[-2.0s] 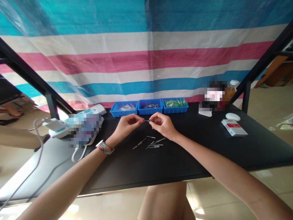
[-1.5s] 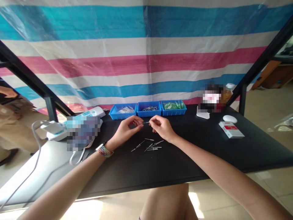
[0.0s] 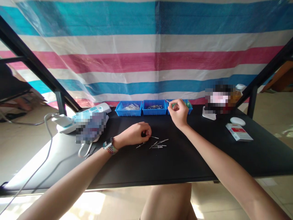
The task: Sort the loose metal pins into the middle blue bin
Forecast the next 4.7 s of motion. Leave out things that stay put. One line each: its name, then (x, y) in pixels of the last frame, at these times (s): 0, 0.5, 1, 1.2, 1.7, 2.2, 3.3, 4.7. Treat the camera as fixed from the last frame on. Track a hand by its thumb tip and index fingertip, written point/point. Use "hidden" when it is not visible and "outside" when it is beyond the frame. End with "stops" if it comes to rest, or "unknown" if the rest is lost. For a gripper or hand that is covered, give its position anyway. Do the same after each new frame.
thin metal pin: (155, 137) (152, 126) (151, 121) (151, 121) (152, 122) (151, 123) hidden hidden
thin metal pin: (147, 140) (147, 140) (147, 140) (147, 140) (147, 140) (147, 140) (149, 136) (152, 122)
left hand: (147, 137)/(149, 138) (147, 128)/(147, 129) (148, 122)/(145, 124) (149, 123)/(145, 125) (150, 124)/(147, 123) (149, 121)/(145, 125) (147, 136)/(148, 136) (149, 123)/(147, 123)
right hand: (171, 104)/(171, 106) (160, 116)/(159, 116) (155, 123)/(157, 122) (155, 122)/(157, 121) (154, 122)/(157, 124) (154, 125)/(156, 123) (159, 119)/(158, 121) (154, 120)/(155, 123)

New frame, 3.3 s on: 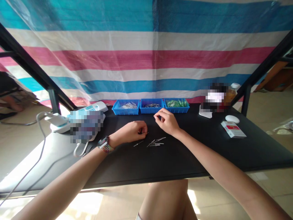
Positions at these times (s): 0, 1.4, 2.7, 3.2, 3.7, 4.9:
thin metal pin: (146, 134) (149, 120) (158, 109) hidden hidden hidden
thin metal pin: (138, 144) (138, 144) (138, 144) (143, 132) (148, 121) (148, 118)
left hand: (144, 134)/(145, 134) (147, 122)/(145, 122) (143, 117)/(143, 126) (143, 116)/(142, 125) (148, 122)/(147, 123) (145, 119)/(143, 123)
right hand: (156, 117)/(155, 119) (151, 118)/(153, 121) (159, 112)/(157, 113) (138, 143)/(138, 145) (149, 121)/(151, 122) (152, 119)/(154, 119)

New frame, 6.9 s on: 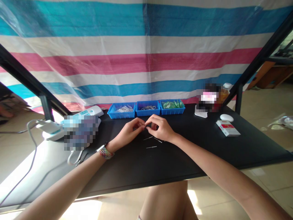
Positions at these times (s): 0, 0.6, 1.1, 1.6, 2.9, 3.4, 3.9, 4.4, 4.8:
thin metal pin: (148, 138) (148, 138) (148, 138) (148, 138) (145, 124) (144, 125) (146, 121) stops
left hand: (146, 127)/(144, 126) (144, 125)/(142, 125) (142, 122)/(140, 128) (142, 123)/(140, 127) (142, 122)/(139, 126) (141, 122)/(138, 128) (142, 124)/(141, 124) (141, 123)/(141, 127) (142, 124)/(140, 131)
right hand: (148, 128)/(146, 127) (148, 124)/(149, 126) (148, 125)/(149, 125) (148, 123)/(149, 123) (149, 127)/(148, 126) (148, 127)/(148, 127) (149, 121)/(150, 123) stops

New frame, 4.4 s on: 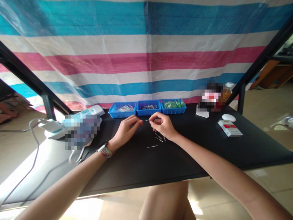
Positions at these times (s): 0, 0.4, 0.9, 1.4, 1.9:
thin metal pin: (146, 120) (147, 122) (154, 107) hidden hidden
thin metal pin: (152, 147) (152, 147) (152, 146) (147, 138) (142, 131)
left hand: (142, 122)/(142, 126) (143, 123)/(140, 130) (148, 146)/(148, 144) (148, 137)/(148, 138) (143, 134)/(144, 132)
right hand: (149, 122)/(151, 121) (150, 122)/(153, 122) (158, 108)/(157, 109) (152, 122)/(151, 125) (152, 123)/(152, 126)

